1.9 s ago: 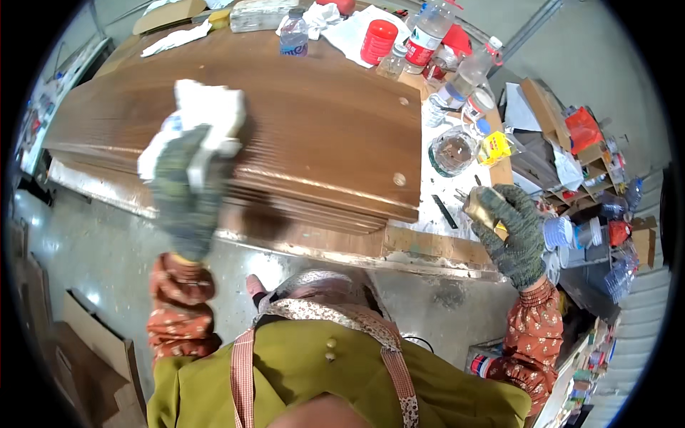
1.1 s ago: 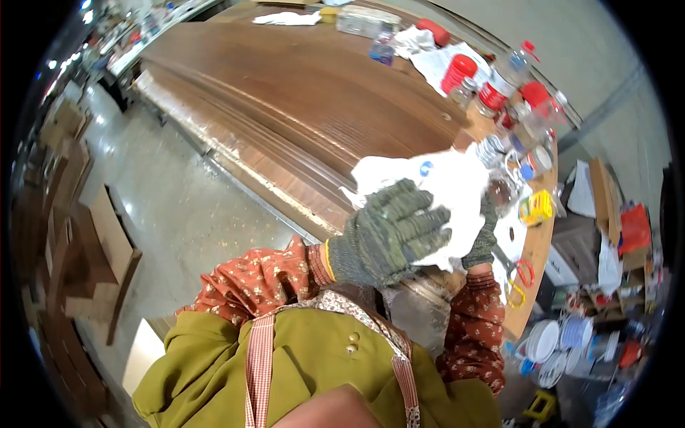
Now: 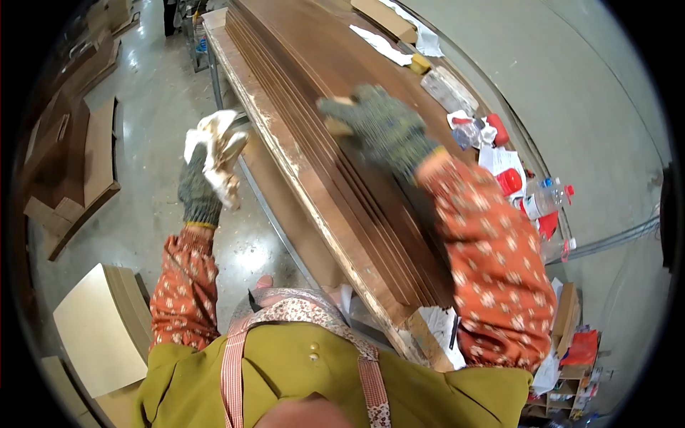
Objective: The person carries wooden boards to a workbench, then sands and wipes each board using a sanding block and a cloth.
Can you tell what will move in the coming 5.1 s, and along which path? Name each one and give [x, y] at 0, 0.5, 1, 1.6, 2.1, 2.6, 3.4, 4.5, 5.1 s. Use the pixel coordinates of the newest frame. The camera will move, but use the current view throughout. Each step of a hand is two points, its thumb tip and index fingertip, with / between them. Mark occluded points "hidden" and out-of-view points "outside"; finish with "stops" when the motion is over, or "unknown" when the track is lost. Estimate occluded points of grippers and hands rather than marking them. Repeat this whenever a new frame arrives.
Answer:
white wiping cloth: [218, 148] [227, 148] [275, 105] [390, 100] [381, 103] [468, 255] [502, 297] [445, 183] [429, 167]
yellow sanding block: [340, 116] [380, 105] [405, 147] [432, 203] [467, 276] [471, 302] hidden hidden hidden
left hand: [200, 150]/[206, 144] [212, 149]/[218, 145] [265, 125]/[268, 118] [376, 124]/[388, 104] [370, 119]/[372, 102] [451, 291]/[471, 278] [502, 305]/[513, 281] [371, 76]/[362, 41] [445, 133]/[455, 123]
right hand: [347, 131]/[330, 105] [377, 117]/[378, 83] [409, 173]/[401, 139] [438, 232]/[426, 202] [467, 299]/[465, 278] [462, 306]/[482, 290] [507, 321]/[540, 299] [539, 201]/[542, 185] [456, 242]/[486, 185]

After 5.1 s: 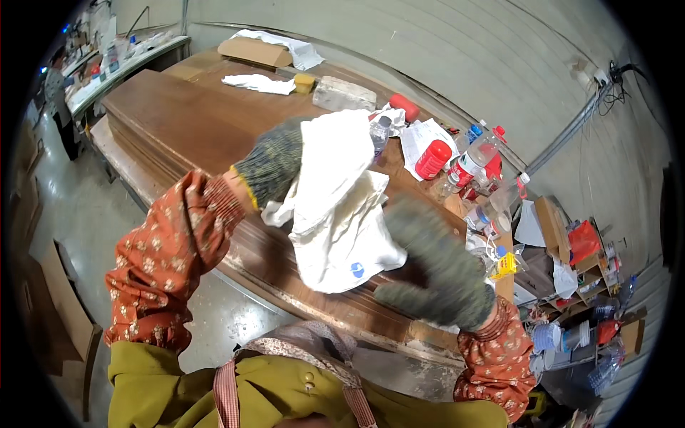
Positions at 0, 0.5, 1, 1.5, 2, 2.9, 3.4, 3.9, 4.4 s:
white wiping cloth: [337, 203] [350, 162] [326, 132] [338, 79] [289, 100] [292, 100] [286, 105] stops
small blue-label plastic bottle: [378, 137] [378, 137] [375, 140] [371, 143] [368, 146] [345, 120] [325, 109] [319, 108] [319, 107]
left hand: [335, 163]/[342, 145] [308, 142]/[322, 115] [318, 99]/[327, 103] [322, 72]/[334, 69] [283, 83]/[289, 83] [287, 83]/[293, 82] [282, 82]/[291, 81] [286, 86]/[294, 86] [288, 87]/[295, 88]
right hand: [390, 276]/[392, 208] [387, 149]/[386, 120] [329, 135]/[356, 84] [338, 87]/[350, 69] [370, 124]/[392, 107] [343, 91]/[361, 55] [325, 130]/[337, 85] [328, 102]/[318, 82] [337, 110]/[327, 84]

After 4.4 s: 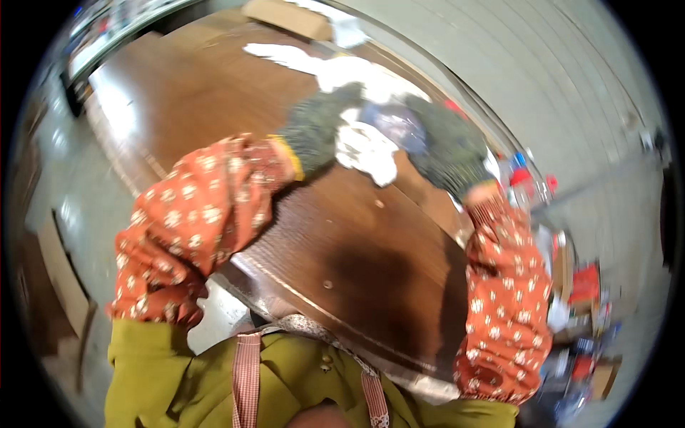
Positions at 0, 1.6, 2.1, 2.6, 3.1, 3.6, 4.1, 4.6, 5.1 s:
white wiping cloth: [362, 123] [146, 102] [115, 42] [188, 154] [335, 312] [218, 173] [377, 382] [405, 392] [375, 413]
small blue-label plastic bottle: [394, 125] hidden hidden hidden [464, 197] stops
long brown wooden board: [316, 219] [316, 219] [316, 219] [316, 219] [316, 219] [351, 268] [376, 311] [394, 321] [366, 361]
left hand: [365, 95]/[372, 96] [154, 105]/[152, 89] [115, 44]/[122, 45] [205, 196]/[209, 155] [367, 326]/[354, 305] [233, 204]/[216, 178] [377, 388]/[385, 372] [398, 402]/[408, 383] [374, 421]/[382, 408]
right hand: [421, 145]/[418, 106] [292, 117]/[303, 94] [303, 122]/[309, 97] [337, 147]/[344, 121] [436, 251]/[441, 219] [465, 338]/[476, 310] [457, 333]/[469, 306] [452, 319]/[465, 292] [448, 423]/[467, 402]

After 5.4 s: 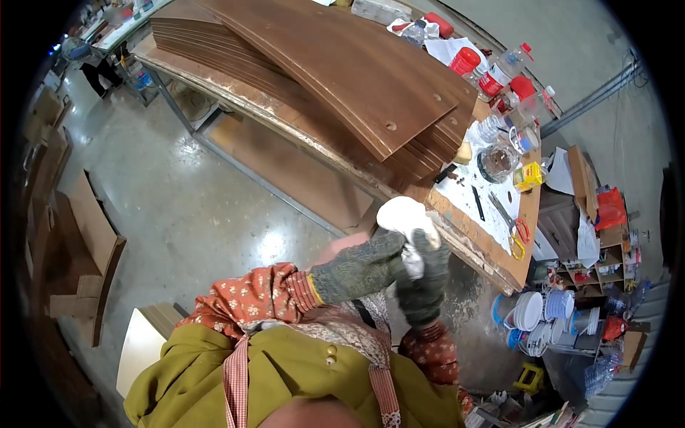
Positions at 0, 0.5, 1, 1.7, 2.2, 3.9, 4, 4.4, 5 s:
white wiping cloth: [408, 227] [519, 160] [246, 143] [158, 86] [184, 64] [309, 55] [323, 59] [402, 111] [428, 190]
long brown wooden board: [337, 59] [313, 53] [259, 52] [189, 86] [195, 90] [284, 85] [286, 84] [362, 120] [362, 120]
left hand: [394, 258]/[408, 244] [385, 139]/[388, 136] [278, 190]/[276, 180] [104, 222]/[107, 200] [121, 254]/[117, 236] [114, 61]/[113, 55] [117, 59]/[117, 53] [166, 39]/[162, 29] [256, 68]/[271, 59]
right hand: [390, 265]/[416, 232] [519, 167]/[524, 150] [264, 165]/[239, 116] [146, 89]/[156, 72] [174, 69]/[181, 56] [306, 54]/[324, 47] [323, 61]/[341, 58] [402, 108]/[416, 114] [423, 192]/[435, 201]

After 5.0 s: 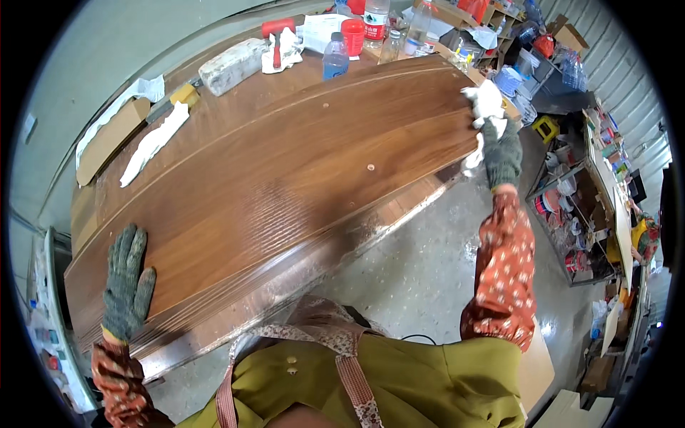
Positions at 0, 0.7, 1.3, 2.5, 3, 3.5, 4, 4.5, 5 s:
white wiping cloth: [484, 112] [426, 120] [458, 84] [364, 108] [334, 132] [345, 131] [288, 153] [122, 310] [184, 410]
yellow sanding block: hidden hidden [501, 83] [510, 91] [489, 125] [521, 114] [349, 218] [368, 201] [141, 339]
left hand: [142, 271]/[138, 237] [216, 153]/[204, 136] [458, 124]/[447, 63] [357, 113]/[351, 89] [319, 137]/[321, 110] [326, 135]/[332, 108] [273, 166]/[267, 137] [122, 328]/[108, 316] [187, 420]/[185, 418]
right hand: [485, 121]/[500, 114] [433, 143]/[449, 120] [463, 94]/[463, 67] [513, 97]/[498, 85] [464, 146]/[483, 127] [508, 114]/[521, 110] [323, 236]/[323, 189] [359, 193]/[385, 157] [170, 311]/[156, 292]

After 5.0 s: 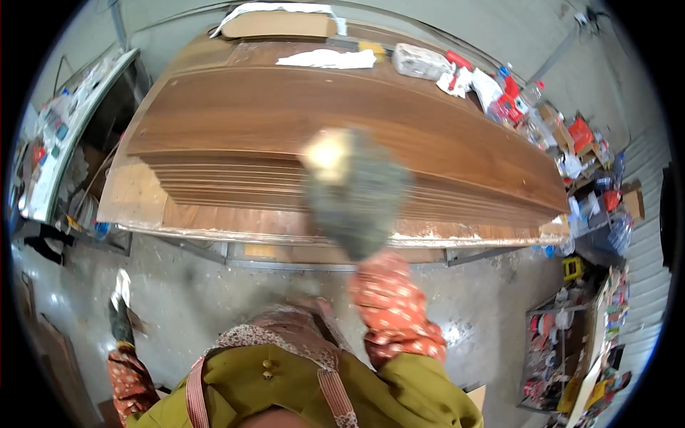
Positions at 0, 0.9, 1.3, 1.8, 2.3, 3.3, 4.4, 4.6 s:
white wiping cloth: [122, 289] [201, 389] [152, 257] [177, 113] [172, 103] [376, 114] [447, 74] [507, 60]
yellow sanding block: [326, 154] [93, 207] [247, 57] [334, 76] [318, 65] [556, 326] [558, 157] [568, 147]
left hand: [119, 302]/[115, 298] [202, 392]/[209, 390] [154, 283]/[142, 274] [174, 129]/[165, 111] [170, 119]/[161, 95] [393, 132]/[380, 112] [455, 88]/[441, 75] [516, 69]/[505, 58]
right hand: [317, 166]/[350, 134] [112, 197]/[97, 170] [260, 57]/[274, 48] [340, 99]/[347, 80] [325, 87]/[337, 72] [557, 327]/[554, 318] [555, 162]/[560, 155] [573, 136]/[573, 124]

